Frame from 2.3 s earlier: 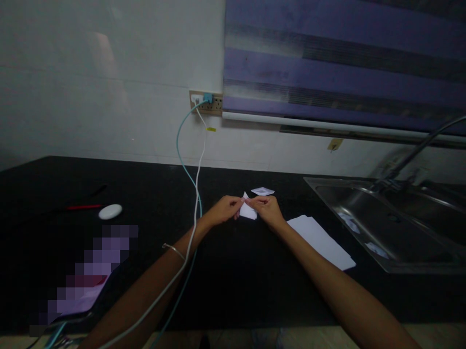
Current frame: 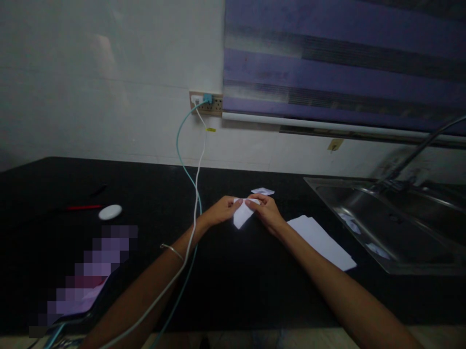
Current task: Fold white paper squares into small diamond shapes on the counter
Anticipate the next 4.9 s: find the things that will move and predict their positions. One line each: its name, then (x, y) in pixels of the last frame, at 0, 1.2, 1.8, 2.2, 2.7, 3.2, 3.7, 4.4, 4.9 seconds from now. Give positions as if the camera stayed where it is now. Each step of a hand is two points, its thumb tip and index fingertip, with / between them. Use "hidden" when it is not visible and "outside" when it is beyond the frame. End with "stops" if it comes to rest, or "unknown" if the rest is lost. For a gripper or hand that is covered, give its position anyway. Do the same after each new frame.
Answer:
white folded paper: (243, 212) (243, 194) (245, 199) (245, 207) (245, 206) stops
left hand: (244, 200)/(242, 212) (243, 196)/(238, 211) (241, 198)/(240, 190) (242, 206)/(240, 200) (244, 207)/(243, 210) (245, 206)/(244, 208) (245, 204)/(246, 205) (242, 202)/(245, 197) (238, 204)/(243, 202)

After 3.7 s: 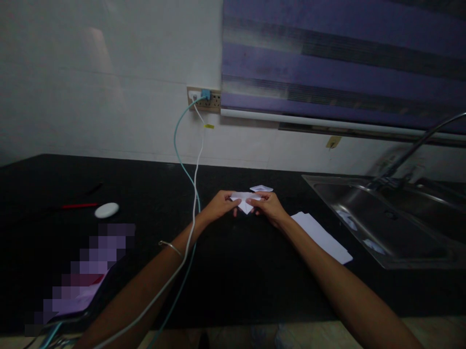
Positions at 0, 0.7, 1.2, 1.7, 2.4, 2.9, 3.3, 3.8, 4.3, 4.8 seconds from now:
left hand: (244, 201)/(245, 203) (241, 199)/(244, 194) (237, 201)/(242, 199) (238, 190)/(242, 193) (243, 197)/(242, 202) (245, 203)/(244, 209) (244, 204)/(241, 216) (240, 204)/(238, 217) (240, 199)/(235, 212) (239, 191)/(242, 192)
right hand: (247, 201)/(247, 198) (249, 200)/(247, 197) (250, 203)/(246, 197) (251, 201)/(247, 197) (262, 193)/(253, 188) (248, 204)/(248, 202) (250, 205)/(250, 203) (252, 202)/(249, 200) (254, 196)/(252, 204) (254, 193)/(251, 189)

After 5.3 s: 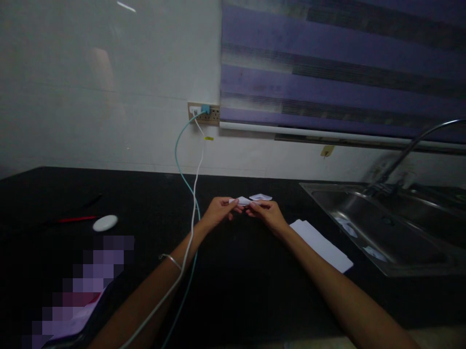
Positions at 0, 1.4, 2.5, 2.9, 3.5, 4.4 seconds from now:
left hand: (241, 200)/(243, 206) (241, 201)/(235, 194) (236, 198)/(232, 217) (237, 194)/(240, 201) (239, 199)/(234, 199) (241, 204)/(233, 201)
right hand: (251, 204)/(248, 204) (254, 201)/(259, 196) (250, 204)/(250, 203) (251, 204)/(250, 202) (245, 210)/(244, 205) (247, 215)/(245, 207)

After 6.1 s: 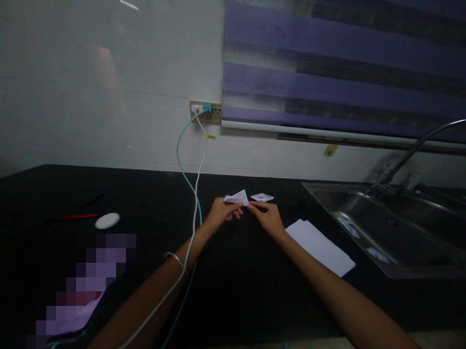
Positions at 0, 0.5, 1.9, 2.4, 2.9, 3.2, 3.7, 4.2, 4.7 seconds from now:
white folded paper: (239, 199) (244, 196) (240, 224) (240, 221) (241, 218) (241, 218) (245, 219) (246, 217) (246, 210)
right hand: (249, 206)/(247, 203) (251, 206)/(250, 207) (247, 212)/(246, 215) (249, 209)/(248, 209) (249, 207)/(245, 208) (247, 210)/(243, 209) (251, 207)/(250, 212) (250, 207)/(247, 207) (250, 209)/(251, 199)

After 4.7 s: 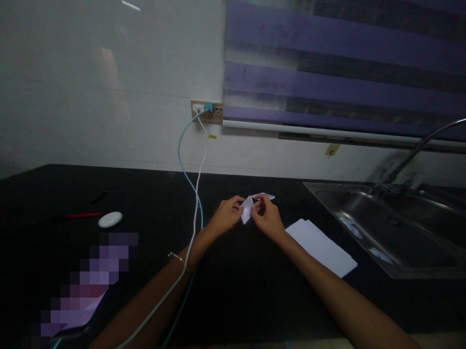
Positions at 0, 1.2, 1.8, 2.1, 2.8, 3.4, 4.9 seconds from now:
left hand: (245, 208)/(248, 205) (249, 218)/(250, 218) (248, 208)/(249, 219) (245, 207)/(247, 200) (242, 203)/(242, 206) (242, 204)/(242, 204) (245, 204)/(249, 202)
right hand: (251, 208)/(252, 198) (248, 210)/(248, 208) (251, 208)/(249, 209) (253, 206)/(253, 202) (255, 206)/(253, 203) (254, 204)/(253, 205) (255, 203)/(251, 201)

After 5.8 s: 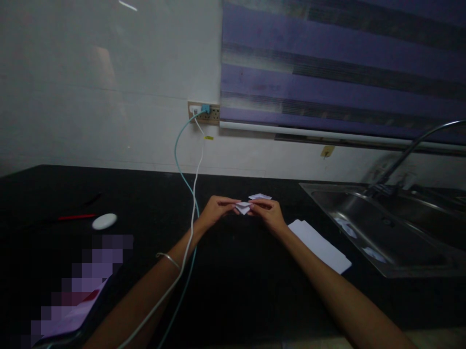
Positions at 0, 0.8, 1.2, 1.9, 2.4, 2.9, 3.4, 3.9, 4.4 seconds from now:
left hand: (237, 205)/(241, 201) (245, 209)/(243, 219) (244, 210)/(239, 224) (242, 209)/(235, 226) (242, 211)/(236, 225) (243, 218)/(238, 225) (248, 216)/(248, 225) (245, 211)/(250, 208) (246, 210)/(249, 210)
right hand: (251, 206)/(250, 202) (250, 210)/(247, 207) (247, 209)/(244, 204) (245, 212)/(245, 216) (243, 219)/(244, 215) (241, 216)/(248, 209) stops

